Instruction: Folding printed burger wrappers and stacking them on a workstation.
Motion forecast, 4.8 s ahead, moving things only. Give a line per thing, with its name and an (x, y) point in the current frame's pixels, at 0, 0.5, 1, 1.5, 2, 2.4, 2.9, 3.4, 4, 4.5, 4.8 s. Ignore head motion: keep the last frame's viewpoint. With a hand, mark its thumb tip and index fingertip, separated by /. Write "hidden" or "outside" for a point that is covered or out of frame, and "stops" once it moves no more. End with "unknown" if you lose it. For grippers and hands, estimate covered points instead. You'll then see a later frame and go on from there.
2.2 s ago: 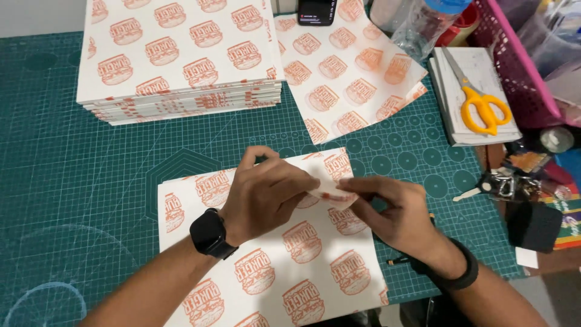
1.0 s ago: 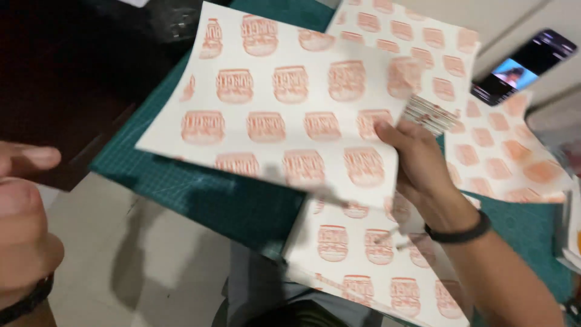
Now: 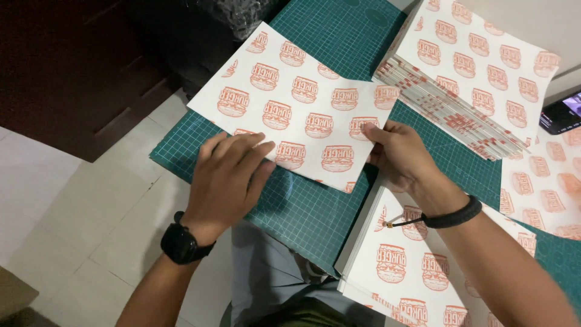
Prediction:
left hand: (272, 166)/(271, 149) (274, 163)/(268, 149) (345, 166)/(341, 160) (530, 244)/(543, 233) (523, 232)/(524, 235) (516, 234)/(533, 237) (516, 235)/(539, 238) (517, 230)/(531, 242) (504, 232)/(523, 243) (504, 233)/(522, 245) (492, 238)/(508, 240)
right hand: (364, 126)/(357, 127) (445, 139)/(447, 120) (550, 250)/(553, 241) (542, 257)/(560, 249) (540, 258)/(570, 251) (554, 260)/outside (541, 257)/(573, 246) (548, 266)/outside (542, 253)/(569, 247) (539, 255)/(566, 245) (548, 262)/(575, 254)

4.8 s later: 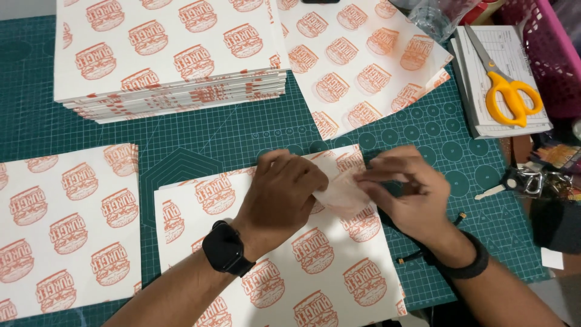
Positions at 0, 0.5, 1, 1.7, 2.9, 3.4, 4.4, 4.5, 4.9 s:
right hand: (362, 179)/(370, 158) (360, 177)/(365, 155) (358, 176)/(362, 152) (364, 173)/(367, 149) (356, 173)/(360, 150) stops

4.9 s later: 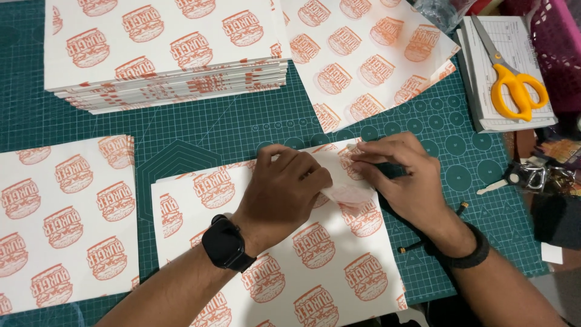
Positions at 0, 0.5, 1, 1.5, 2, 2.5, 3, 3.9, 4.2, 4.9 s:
right hand: (357, 164)/(359, 143) (358, 164)/(363, 143) (364, 160)/(366, 137) (362, 162)/(368, 138) (361, 163)/(365, 139) (365, 161)/(369, 139) (370, 163)/(372, 143) (362, 168)/(367, 146) (357, 172)/(360, 148) (366, 161)/(370, 139)

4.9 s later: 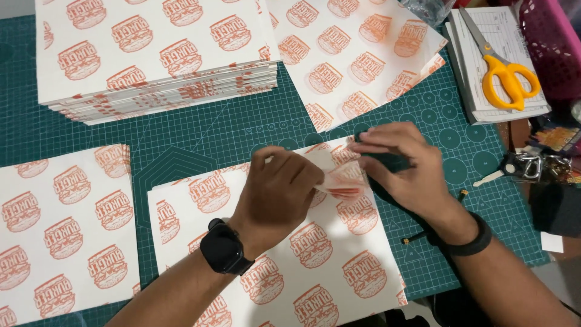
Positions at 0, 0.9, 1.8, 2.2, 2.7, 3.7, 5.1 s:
right hand: (359, 160)/(362, 138) (360, 167)/(363, 145) (356, 167)/(358, 145) (352, 164)/(355, 139) (351, 163)/(355, 142) (362, 177)/(362, 146) (353, 164)/(355, 139)

